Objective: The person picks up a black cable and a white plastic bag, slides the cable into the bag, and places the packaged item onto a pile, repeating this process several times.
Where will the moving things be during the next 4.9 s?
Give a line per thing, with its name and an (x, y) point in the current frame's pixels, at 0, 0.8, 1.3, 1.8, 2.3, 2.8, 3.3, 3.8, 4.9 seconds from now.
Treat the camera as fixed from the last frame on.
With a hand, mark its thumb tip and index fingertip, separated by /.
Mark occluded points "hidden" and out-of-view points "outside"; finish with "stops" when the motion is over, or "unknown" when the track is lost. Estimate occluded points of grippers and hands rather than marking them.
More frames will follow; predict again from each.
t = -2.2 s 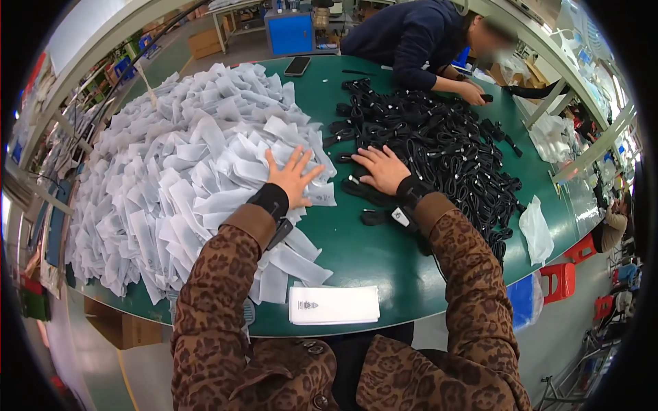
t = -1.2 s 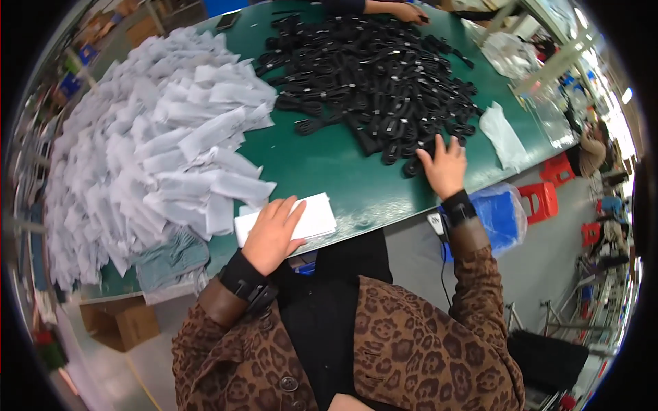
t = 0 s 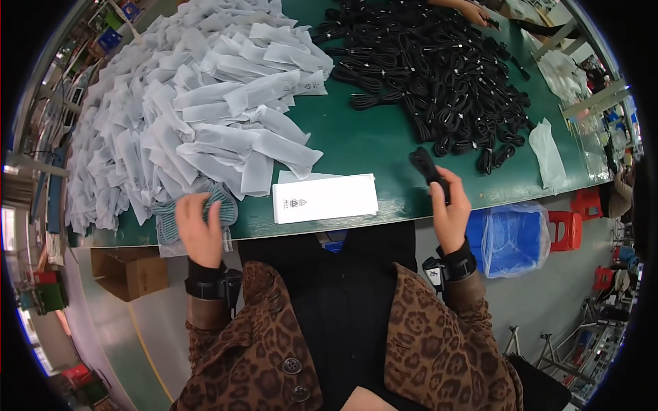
coiled black cable: (430, 173) (403, 193) (394, 195) (394, 195) (388, 205) (363, 161) hidden hidden hidden
white plastic bag: (325, 198) (322, 196) (320, 197) (317, 196) (315, 182) (342, 165) (214, 75) hidden hidden
coiled black cable: hidden hidden hidden hidden (422, 123) (422, 123) (407, 126) (401, 175) (382, 191)
white plastic bag: hidden hidden hidden hidden hidden (331, 199) (331, 199) (323, 197) (356, 193)
left hand: (222, 202)/(217, 200) (355, 195)/(350, 192) (352, 197)/(347, 192) (348, 195)/(344, 194) (358, 197)/(356, 195) (340, 141)/(340, 142) (191, 60)/(188, 54) (362, 202)/(357, 196) (360, 185)/(359, 181)
right hand: (438, 182)/(442, 168) (401, 205)/(403, 187) (397, 207)/(395, 189) (395, 205)/(395, 188) (383, 210)/(381, 191) (378, 173)/(378, 153) (407, 146)/(411, 136) (405, 187)/(412, 175) (382, 200)/(382, 179)

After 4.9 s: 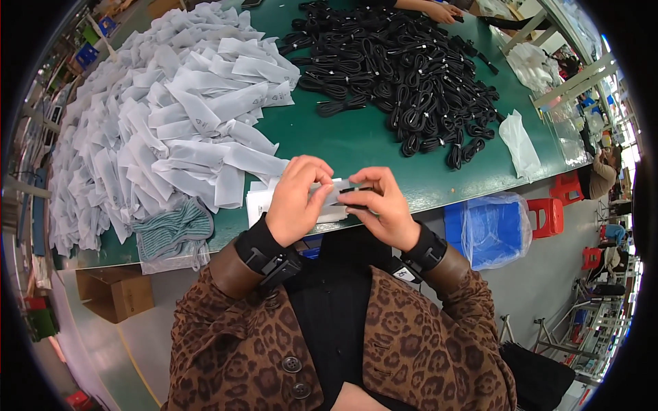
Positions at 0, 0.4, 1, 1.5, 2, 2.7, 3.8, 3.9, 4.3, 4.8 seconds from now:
white plastic bag: (321, 198) (231, 87) (243, 115) stops
coiled black cable: hidden (405, 143) (380, 159) (351, 205) (327, 202) hidden hidden hidden hidden hidden
white plastic bag: hidden (294, 206) (292, 205) (292, 204) (317, 202) (206, 83) (210, 84) (210, 84) (210, 84) hidden
coiled black cable: hidden hidden hidden hidden hidden hidden (366, 208) (365, 210) (339, 197) hidden
white plastic bag: hidden hidden hidden hidden hidden (294, 205) (291, 204) (291, 204) (317, 198) (214, 87)
left hand: (326, 191)/(325, 187) (205, 84)/(210, 74) (328, 201)/(325, 197) (322, 196)/(320, 193) (327, 192)/(322, 189) (232, 113)/(228, 100) (328, 203)/(329, 201) (330, 206)/(331, 203) (324, 191)/(320, 187) (194, 97)/(188, 82)
right hand: (350, 203)/(347, 183) (406, 119)/(406, 106) (391, 173)/(393, 151) (367, 214)/(357, 198) (354, 204)/(347, 187) (386, 125)/(390, 114) (370, 213)/(363, 198) (368, 209)/(361, 199) (355, 198)/(345, 180) (361, 143)/(363, 128)

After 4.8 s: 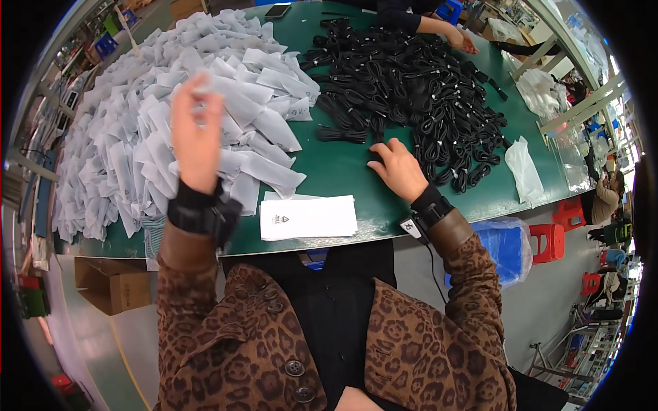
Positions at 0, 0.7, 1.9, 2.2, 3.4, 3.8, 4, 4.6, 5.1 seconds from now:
coiled black cable: (377, 132) (372, 172) (365, 207) (352, 185) hidden hidden hidden hidden hidden
white plastic bag: (307, 218) (302, 219) (305, 217) (324, 204) (170, 118) (178, 123) stops
coiled black cable: hidden hidden hidden hidden (372, 152) (383, 163) (383, 176) (368, 218) (369, 224)
left hand: (213, 105)/(208, 89) (340, 218)/(335, 216) (336, 216)/(334, 210) (334, 193)/(329, 189) (146, 109)/(144, 106) (331, 213)/(330, 206) (343, 223)/(339, 216) (332, 212)/(330, 211) (339, 217)/(337, 215)
right hand: (370, 161)/(373, 147) (383, 193)/(384, 175) (363, 216)/(364, 196) (356, 194)/(372, 169) (365, 172)/(370, 159) (392, 178)/(392, 160) (395, 188)/(392, 172) (384, 231)/(376, 213) (370, 231)/(362, 214)

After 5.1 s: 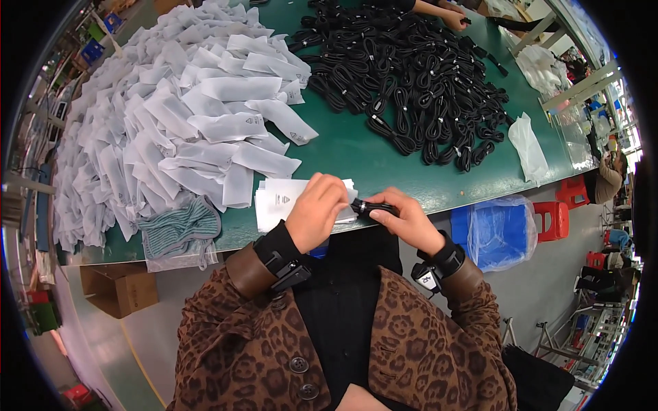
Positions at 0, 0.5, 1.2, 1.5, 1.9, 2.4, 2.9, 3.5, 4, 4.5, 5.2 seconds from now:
coiled black cable: (373, 209) (354, 183) hidden hidden hidden hidden hidden hidden hidden hidden hidden
white plastic bag: (303, 203) (322, 187) (213, 99) (213, 99) (213, 99) hidden hidden hidden hidden hidden hidden
coiled black cable: (390, 135) (390, 135) (381, 156) (372, 182) (367, 202) (365, 211) (363, 173) hidden hidden hidden hidden
white plastic bag: hidden hidden (303, 205) (302, 204) (302, 205) (303, 204) (329, 197) (217, 78) (214, 101) stops
coiled black cable: hidden hidden hidden hidden hidden hidden hidden hidden (326, 100) (334, 106) (353, 148)
left hand: (342, 203)/(340, 201) (326, 174)/(322, 173) (337, 201)/(334, 192) (339, 203)/(334, 200) (332, 196)/(328, 195) (341, 205)/(342, 201) (333, 172)/(330, 172) (190, 86)/(189, 76) (196, 223)/(186, 211) (197, 234)/(190, 232) (334, 209)/(329, 202)
right hand: (374, 216)/(366, 198) (351, 197)/(354, 168) (393, 167)/(389, 154) (387, 194)/(380, 177) (385, 215)/(373, 195) (369, 205)/(368, 193) (355, 189)/(361, 165) (337, 119)/(336, 91) (371, 137)/(364, 120) (337, 135)/(328, 120) (367, 160)/(356, 141)

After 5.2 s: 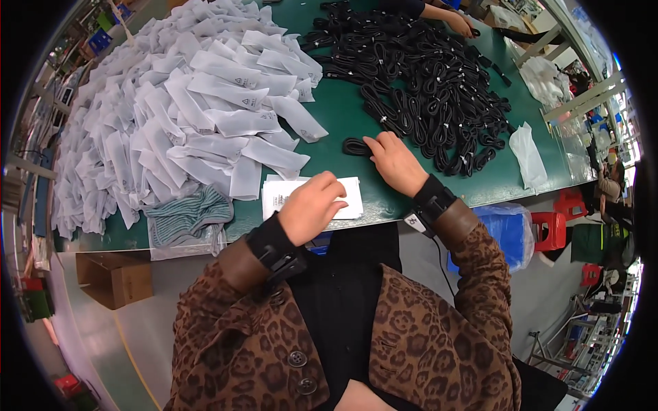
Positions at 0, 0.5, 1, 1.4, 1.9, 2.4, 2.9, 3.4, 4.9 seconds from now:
coiled black cable: (361, 148) (381, 174) (376, 199) (373, 204) (377, 198) (373, 209) (371, 190) (346, 182) hidden
white plastic bag: (311, 198) (310, 201) (309, 200) (311, 198) (310, 198) (313, 199) (331, 201) (336, 202) (228, 69)
left hand: (341, 205)/(337, 198) (349, 199)/(344, 194) (344, 196)/(341, 193) (345, 200)/(344, 197) (340, 193)/(340, 190) (346, 197)/(346, 193) (348, 186)/(343, 184) (339, 155)/(351, 161) (340, 196)/(336, 194)
right hand: (374, 160)/(365, 141) (389, 172)/(375, 166) (388, 193)/(380, 193) (384, 192)/(379, 198) (389, 192)/(381, 202) (376, 213)/(374, 201) (365, 203)/(369, 183) (356, 200)/(360, 189) (385, 214)/(391, 203)

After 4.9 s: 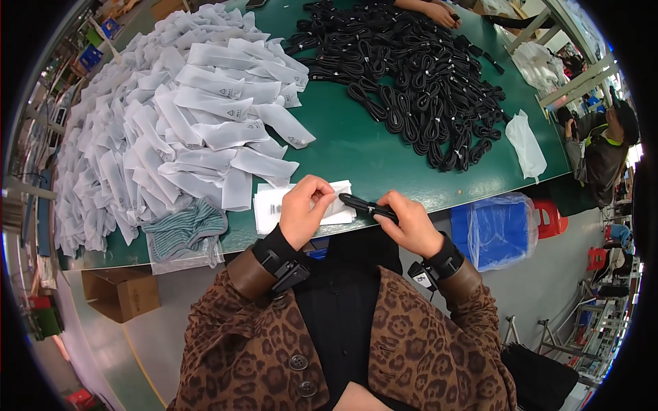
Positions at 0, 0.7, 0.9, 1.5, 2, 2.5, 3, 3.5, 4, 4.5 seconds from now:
coiled black cable: (368, 208) (344, 191) (348, 172) hidden hidden hidden hidden hidden hidden hidden
white plastic bag: (303, 207) (314, 193) (315, 182) (252, 114) (236, 92) stops
coiled black cable: hidden hidden (374, 100) (373, 120) (372, 133) (377, 167) (362, 198) (357, 205) (365, 168) hidden
white plastic bag: hidden hidden (340, 203) (340, 203) (340, 203) (310, 194) (308, 198) (317, 199) (334, 178) (298, 141)
left hand: (333, 199)/(328, 198) (323, 178)/(318, 176) (321, 178)/(317, 178) (191, 100)/(196, 91) (326, 211)/(323, 205) (330, 198)/(328, 197) (326, 197)/(326, 194) (330, 198)/(329, 194) (326, 173)/(323, 171) (271, 115)/(290, 108)
right hand: (379, 215)/(385, 203) (351, 198)/(356, 182) (344, 188)/(351, 174) (344, 115)/(347, 102) (367, 158)/(372, 140) (382, 180)/(378, 166) (378, 207)/(371, 192) (369, 208)/(358, 196) (359, 177)/(354, 163) (363, 155)/(360, 132)

